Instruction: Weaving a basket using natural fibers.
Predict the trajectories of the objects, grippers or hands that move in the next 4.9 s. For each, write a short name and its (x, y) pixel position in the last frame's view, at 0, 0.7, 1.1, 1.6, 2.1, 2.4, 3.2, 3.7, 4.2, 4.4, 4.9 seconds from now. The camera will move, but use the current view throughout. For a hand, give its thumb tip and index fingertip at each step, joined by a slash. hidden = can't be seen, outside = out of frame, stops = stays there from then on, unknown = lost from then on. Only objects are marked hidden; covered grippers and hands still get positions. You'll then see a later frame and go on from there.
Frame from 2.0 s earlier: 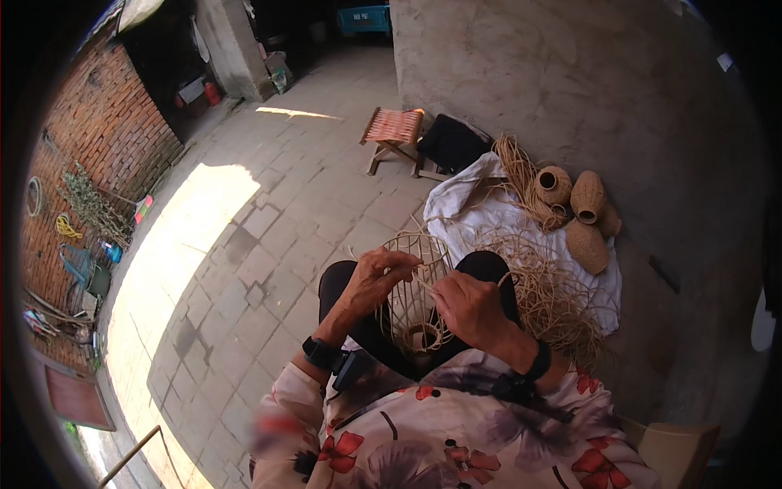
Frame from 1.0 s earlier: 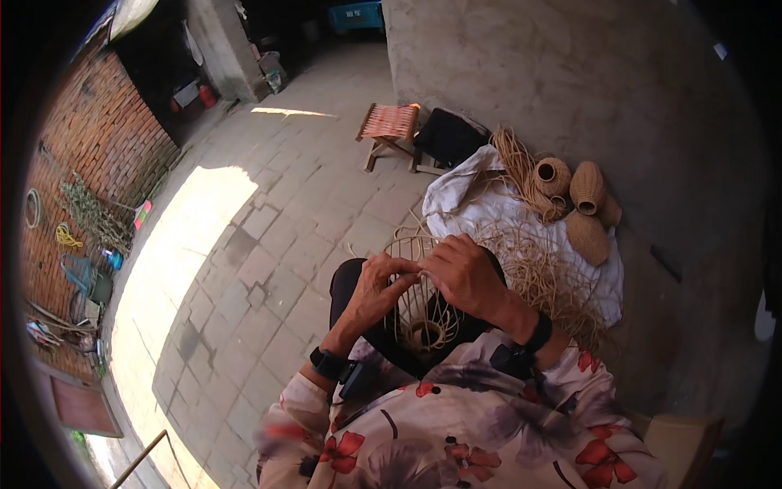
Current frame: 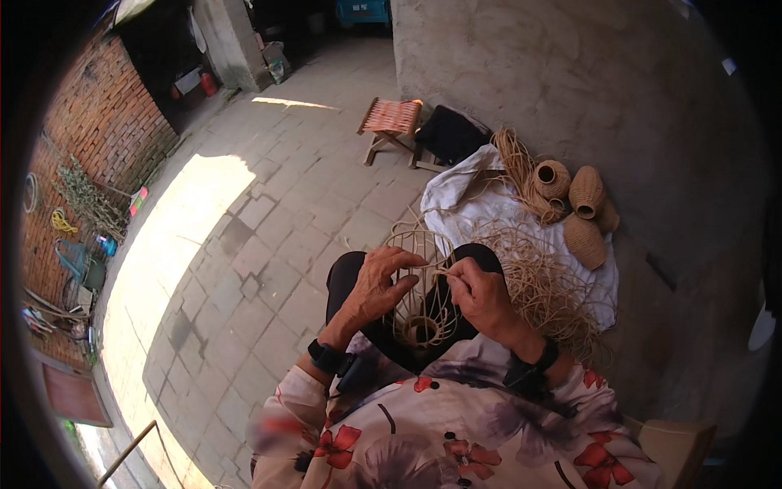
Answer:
long tan weaving strand: (445, 273) (432, 270) (426, 266) (422, 265) (431, 262) (428, 266) (424, 252) (422, 250) (422, 244) (422, 249) (443, 241)
left hand: (410, 282)/(419, 265) (407, 287)/(411, 270) (410, 275)/(413, 266) (415, 269)/(413, 264) (415, 266)/(413, 265) (417, 267)/(413, 266) (423, 270)/(417, 266) (418, 272)/(416, 270) (421, 263)/(419, 264) (421, 274)/(414, 276) (436, 313)/(423, 309)
right hand: (447, 281)/(453, 279) (436, 285)/(442, 285) (432, 276)/(439, 278) (425, 275)/(424, 267) (439, 276)/(446, 271) (435, 278)/(439, 274) (427, 253)/(432, 250) (421, 254)/(429, 252) (421, 247)/(429, 247) (419, 258)/(429, 256) (443, 233)/(456, 232)

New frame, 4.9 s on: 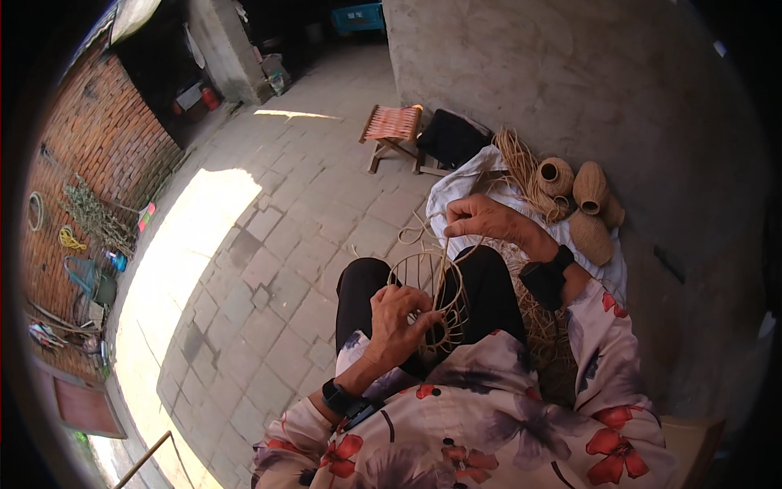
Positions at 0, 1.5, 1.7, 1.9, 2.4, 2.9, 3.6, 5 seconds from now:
long tan weaving strand: (446, 247) (418, 254) (415, 247) (427, 235) (416, 255) (430, 281) (435, 320) (513, 309)
left hand: (441, 317)/(429, 314) (417, 264)/(414, 267) (414, 268)/(409, 272) (412, 269)/(409, 271) (408, 252)/(404, 242) (424, 276)/(421, 273) (428, 301)/(424, 304) (411, 280)/(407, 275)
right hand: (445, 239)/(458, 237) (413, 259)/(423, 259) (413, 255)/(419, 253) (431, 246)/(436, 242) (423, 271)/(426, 265) (444, 293)/(443, 289) (440, 332)/(449, 321) (577, 231)/(580, 225)

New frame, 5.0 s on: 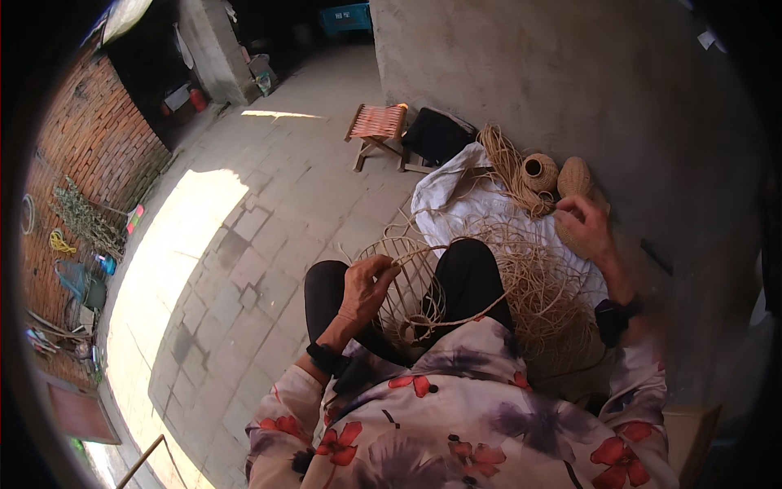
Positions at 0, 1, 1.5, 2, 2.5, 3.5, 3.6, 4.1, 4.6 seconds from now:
unfinished ribbed basket frame: (401, 291) (390, 275) (391, 275) (389, 273) (394, 275) (409, 274) (409, 274) (402, 274) (402, 270)
long tan weaving strand: (499, 300) (482, 280) (491, 282) (482, 257) (479, 259) (442, 231) (441, 231) (448, 228) (483, 280)
left hand: (396, 271)/(392, 266) (362, 250)/(361, 250) (370, 253)/(368, 252) (363, 251)/(362, 251) (394, 264)/(391, 259) (403, 260)/(405, 236) (405, 264)/(409, 238) (407, 265)/(414, 238) (397, 261)/(398, 241)
right hand: (561, 220)/(564, 215) (520, 266)/(529, 263) (578, 234)/(582, 227) (551, 234)/(548, 246) (612, 214)/(610, 216) (422, 267)/(427, 260) (419, 275)/(425, 264) (413, 272)/(418, 262) (581, 282)/(584, 283)

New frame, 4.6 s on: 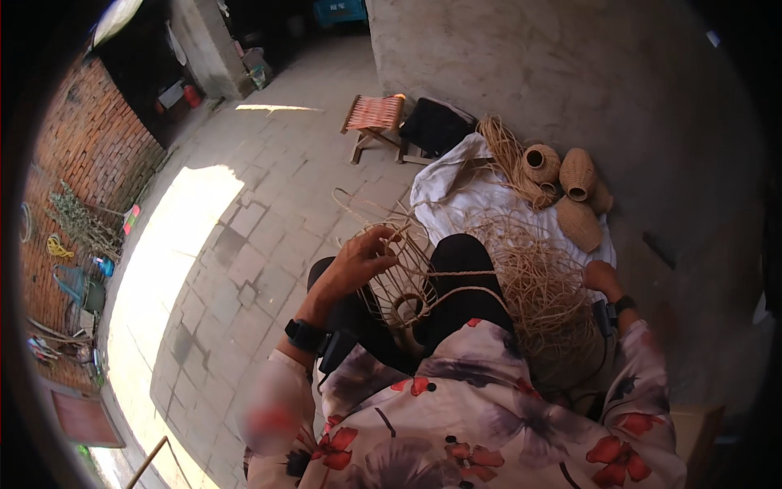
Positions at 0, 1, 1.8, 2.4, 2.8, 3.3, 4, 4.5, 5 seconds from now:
long tan weaving strand: (479, 274) (489, 286) (484, 266) (445, 272) (443, 277) (433, 269) (442, 252) (426, 225) (448, 240)
left hand: (392, 262)/(391, 241) (395, 261)/(385, 253) (399, 261)/(391, 255) (397, 273)/(390, 263) (400, 278)/(393, 266) (409, 274)/(401, 269) (408, 274)/(400, 268) (405, 271)/(400, 268) (399, 266)/(412, 274)
right hand: (579, 274)/(582, 274) (617, 267)/(614, 272) (614, 265)/(615, 277) (458, 262)/(451, 255) (458, 284)/(454, 293) (448, 271)/(440, 283) (432, 201)/(435, 199) (421, 234)/(420, 227) (418, 277)/(423, 269)

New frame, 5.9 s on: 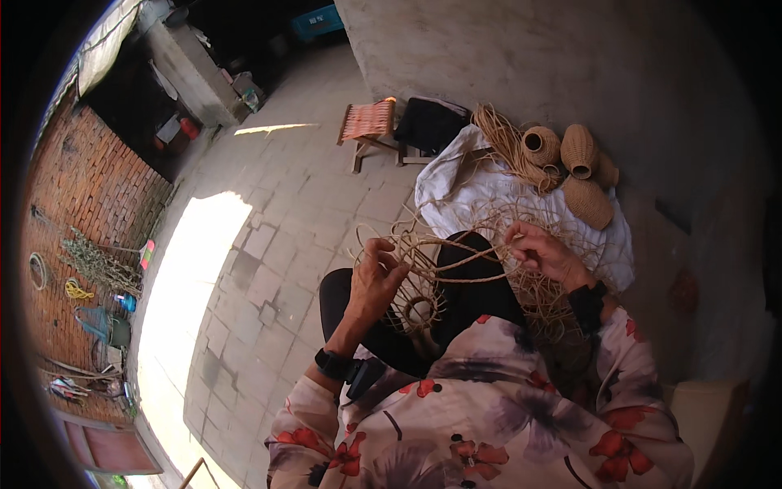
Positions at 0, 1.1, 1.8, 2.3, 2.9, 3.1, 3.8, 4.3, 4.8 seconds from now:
long tan weaving strand: (474, 257) (473, 258) (458, 262) (456, 277) (485, 274) (466, 240) (457, 266) (463, 226) (440, 250)
left hand: (404, 269)/(394, 265) (404, 286)/(400, 277) (407, 285)/(403, 277) (410, 286)/(405, 278) (412, 290)/(412, 279) (411, 290)/(411, 279) (421, 297)/(421, 287) (428, 297)/(421, 295) (412, 251)/(408, 254)
right hand: (521, 247)/(512, 246) (589, 223)/(594, 232) (473, 298)/(478, 286) (458, 288)/(456, 272) (623, 284)/(627, 280) (548, 263)/(546, 247) (448, 321)/(462, 315) (523, 230)/(513, 221) (443, 266)/(444, 261)

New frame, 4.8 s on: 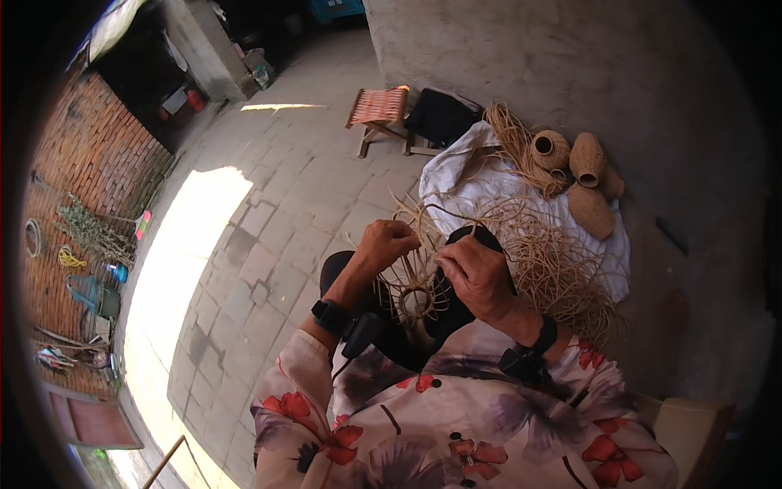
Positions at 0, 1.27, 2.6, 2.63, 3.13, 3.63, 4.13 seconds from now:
long tan weaving strand: (447, 242) (433, 254) (362, 278) (367, 278) (352, 320) (394, 285) (403, 327)
left hand: (417, 241)/(412, 244) (416, 282)/(429, 237) (324, 296)/(317, 286) (346, 295)/(338, 281) (274, 426)/(273, 427) (384, 305)/(380, 293) (385, 365)/(390, 363)
right hand: (449, 259)/(451, 254) (433, 295)/(425, 288) (436, 290)/(428, 270) (436, 291)/(428, 271) (437, 288)/(432, 274) (436, 288)/(433, 279) (433, 291)/(433, 283)

